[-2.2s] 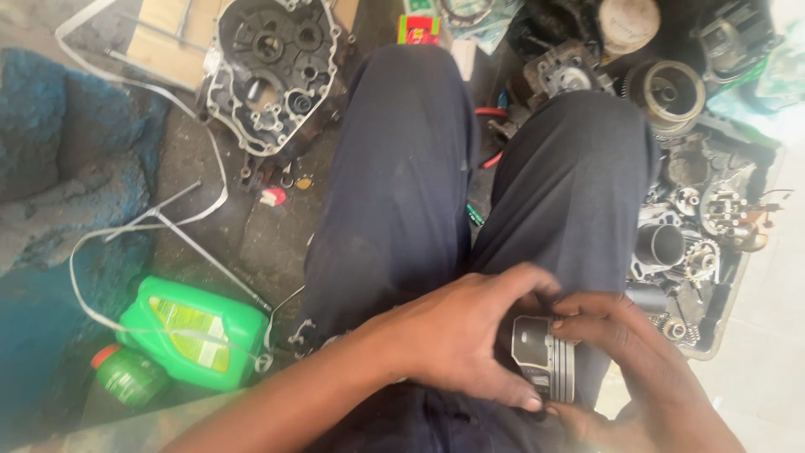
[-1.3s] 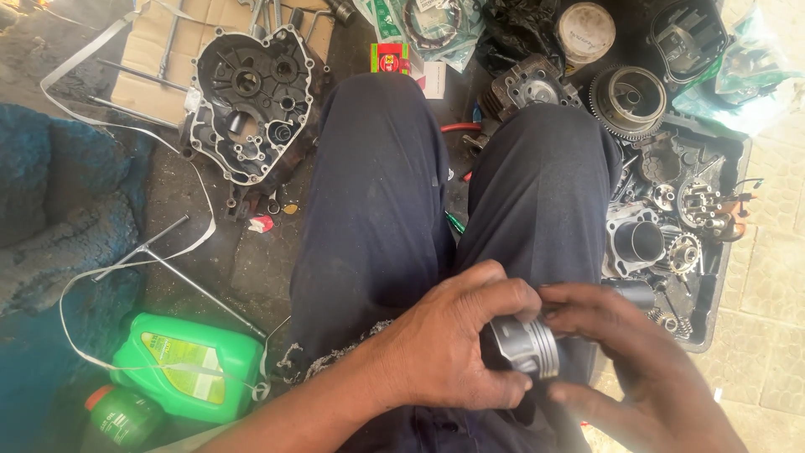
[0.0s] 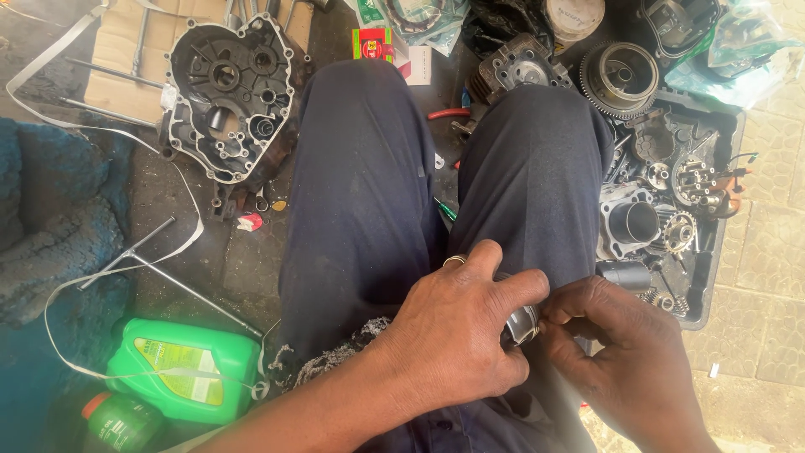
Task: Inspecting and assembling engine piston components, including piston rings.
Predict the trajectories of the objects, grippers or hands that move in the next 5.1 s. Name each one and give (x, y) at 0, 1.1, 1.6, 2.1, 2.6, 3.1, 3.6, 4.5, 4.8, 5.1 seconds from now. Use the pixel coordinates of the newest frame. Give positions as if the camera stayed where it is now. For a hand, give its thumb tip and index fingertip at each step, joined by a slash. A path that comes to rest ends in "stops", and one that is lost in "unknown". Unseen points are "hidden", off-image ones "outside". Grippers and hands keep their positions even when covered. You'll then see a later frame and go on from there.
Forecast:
silver engine piston with rings: (521, 323) (521, 317) (523, 319) (522, 318) (533, 297) (545, 323) (545, 317) (543, 332) stops
left hand: (504, 365)/(534, 301) (504, 352)/(534, 299) (509, 344)/(535, 302) (508, 354)/(532, 295) (514, 334)/(544, 280) (515, 333)/(540, 277) (537, 365)/(536, 277) (531, 370)/(544, 290) stops
right hand: (540, 331)/(553, 319) (542, 328)/(549, 319) (543, 327)/(552, 321) (559, 334)/(570, 326) (555, 340)/(550, 285) (550, 381)/(557, 282) (552, 387)/(571, 290) (543, 383)/(549, 297) stops

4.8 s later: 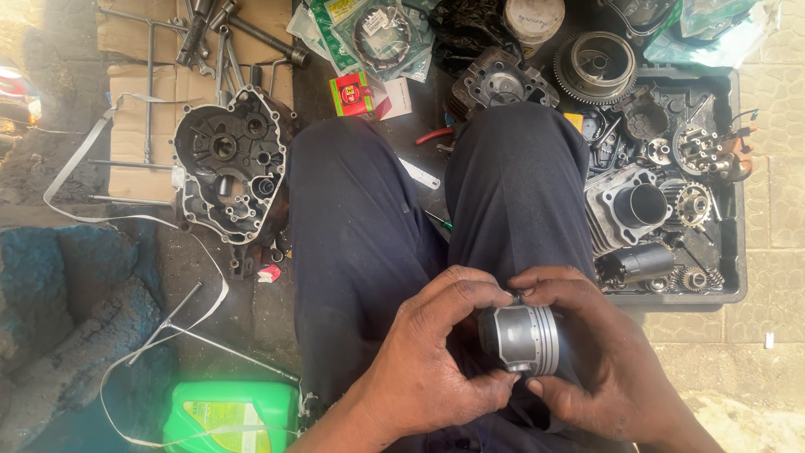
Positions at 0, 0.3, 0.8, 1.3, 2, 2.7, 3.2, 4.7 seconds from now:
silver engine piston with rings: (521, 340) (520, 342) (518, 338) (520, 329) (523, 316) (482, 271) (490, 304) (487, 312)
green-handled screwdriver: (443, 223) (443, 223) (443, 223) (443, 223) (443, 223) (443, 223) (443, 223) (748, 377)
left hand: (511, 380)/(512, 300) (511, 381)/(512, 302) (510, 379)/(513, 301) (544, 397)/(520, 289) (517, 346)/(529, 288) (498, 319)/(471, 247) (493, 342)/(483, 276) (502, 353)/(481, 283)
right hand: (531, 387)/(529, 301) (531, 389)/(529, 304) (530, 385)/(530, 304) (546, 373)/(535, 289) (553, 342)/(554, 316) (633, 319)/(627, 323) (575, 215)/(569, 210) (728, 394)/(725, 368)

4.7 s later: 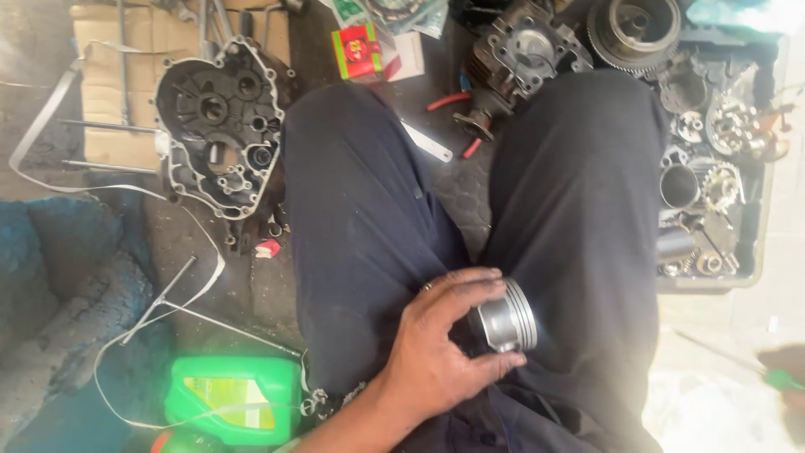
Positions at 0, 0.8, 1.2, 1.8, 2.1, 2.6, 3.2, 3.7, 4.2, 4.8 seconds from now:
green-handled screwdriver: (765, 374) (572, 364) (573, 368) (564, 365) (563, 363) (561, 362) (561, 359) (559, 358) (560, 356) (578, 369)
left hand: (518, 361)/(499, 287) (521, 347)/(504, 282) (520, 348)/(503, 283) (518, 344)/(503, 284) (517, 344)/(502, 282) (517, 345)/(503, 284) (515, 343)/(503, 283) (514, 341)/(503, 283) (516, 343)/(503, 281) (520, 345)/(499, 273)
right hand: (738, 385)/(738, 360) (574, 382)/(583, 362) (572, 374)/(579, 355) (564, 375)/(572, 357) (565, 376)/(572, 355) (563, 372)/(570, 353) (563, 370)/(568, 352) (560, 370)/(564, 350) (562, 369)/(567, 349) (573, 374)/(580, 354)

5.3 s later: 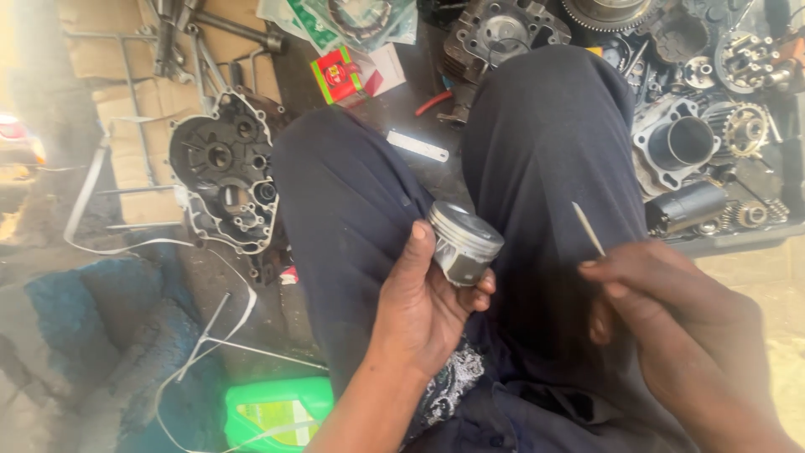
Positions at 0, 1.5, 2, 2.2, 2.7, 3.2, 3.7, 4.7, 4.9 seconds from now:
silver engine piston with rings: (463, 243) (487, 290) (486, 291) (479, 298) (476, 315) (472, 316) stops
green-handled screwdriver: (601, 254) (523, 253) (518, 255) (521, 255) (631, 304) (583, 308) (568, 321) stops
left hand: (413, 227)/(464, 231) (500, 313)/(458, 276) (498, 314)/(464, 273) (508, 327)/(461, 269) (489, 353)/(468, 288) stops
right hand: (613, 287)/(597, 264) (491, 324)/(509, 263) (488, 326)/(506, 265) (511, 334)/(517, 268) (604, 324)/(588, 297) (537, 314)/(538, 301) (525, 320)/(526, 303) (524, 324)/(525, 312) (524, 323)/(526, 313)

